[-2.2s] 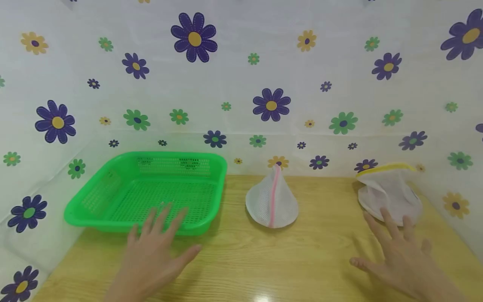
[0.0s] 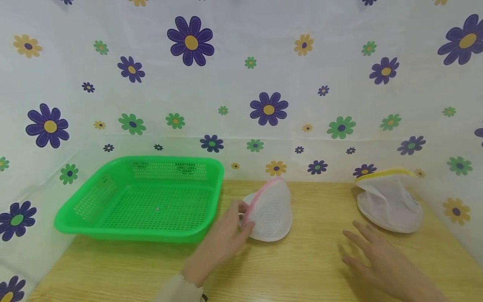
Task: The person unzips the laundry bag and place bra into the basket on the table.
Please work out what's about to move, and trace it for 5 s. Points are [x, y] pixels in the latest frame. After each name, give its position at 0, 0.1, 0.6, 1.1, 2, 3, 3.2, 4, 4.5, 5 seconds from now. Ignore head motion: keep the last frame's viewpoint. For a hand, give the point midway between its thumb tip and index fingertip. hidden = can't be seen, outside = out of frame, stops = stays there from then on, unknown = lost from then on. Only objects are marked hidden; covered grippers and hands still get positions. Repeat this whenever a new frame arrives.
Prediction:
white mesh laundry bag with pink zipper: [269, 212] [270, 213] [282, 232] [285, 238] [282, 230] [281, 227] stops
left hand: [243, 210] [244, 206] [248, 217] [253, 212] [272, 229] [280, 223] stops
right hand: [329, 241] [328, 241] [324, 238] [302, 223] [294, 218] [295, 220] [295, 224] [292, 233] [295, 236] [296, 237]

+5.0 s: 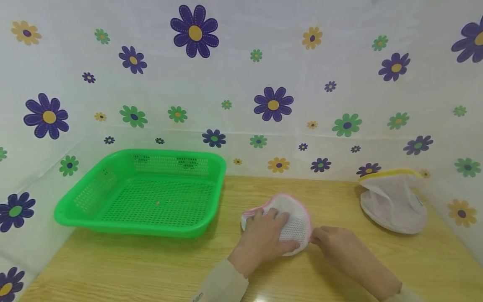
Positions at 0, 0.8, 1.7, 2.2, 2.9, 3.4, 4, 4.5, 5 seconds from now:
left hand: [281, 224] [282, 224] [281, 227] [281, 228] [279, 232] [287, 230] [284, 234] [283, 236] [281, 241]
right hand: [298, 235] [304, 231] [303, 230] [303, 229] [297, 235] [299, 234] [302, 228] stops

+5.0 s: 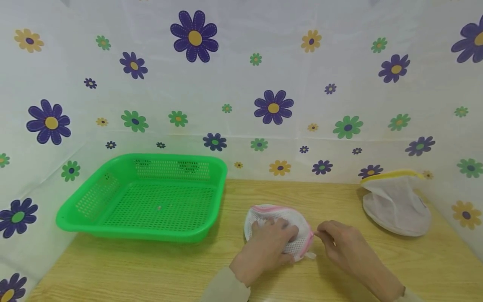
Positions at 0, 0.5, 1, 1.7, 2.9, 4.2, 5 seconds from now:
right hand: [305, 229] [305, 227] [301, 236] [296, 240] [301, 236] stops

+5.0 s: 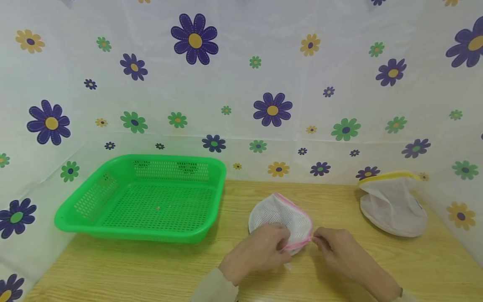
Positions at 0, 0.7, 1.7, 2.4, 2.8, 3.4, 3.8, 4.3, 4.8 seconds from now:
right hand: [301, 235] [303, 233] [297, 244] [291, 247] [292, 249] [291, 245] [292, 243] [296, 243] [299, 241]

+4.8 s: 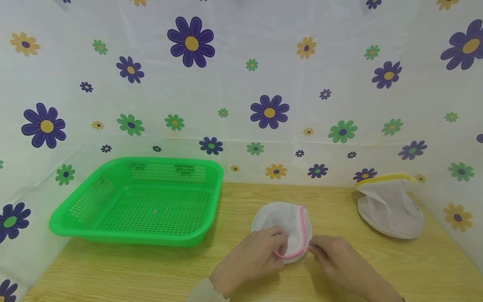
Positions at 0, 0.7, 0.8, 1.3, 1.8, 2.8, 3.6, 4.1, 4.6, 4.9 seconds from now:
left hand: [268, 250] [268, 252] [268, 252] [268, 252] [268, 253] [280, 241] stops
right hand: [296, 244] [297, 239] [297, 238] [297, 236] [297, 234] [297, 232] [295, 230] [297, 226] stops

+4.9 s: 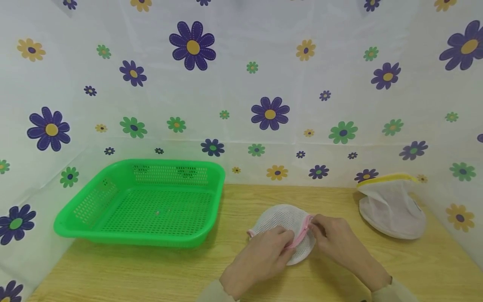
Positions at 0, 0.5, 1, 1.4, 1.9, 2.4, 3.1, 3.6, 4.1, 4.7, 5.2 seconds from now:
left hand: [280, 243] [279, 243] [278, 244] [274, 244] [273, 243] [272, 244] [271, 242] [272, 242] [278, 242] [268, 230] [267, 225]
right hand: [299, 223] [299, 223] [298, 222] [300, 219] [303, 218] [305, 216] [309, 218] [308, 221] [307, 217] [296, 220] [289, 221]

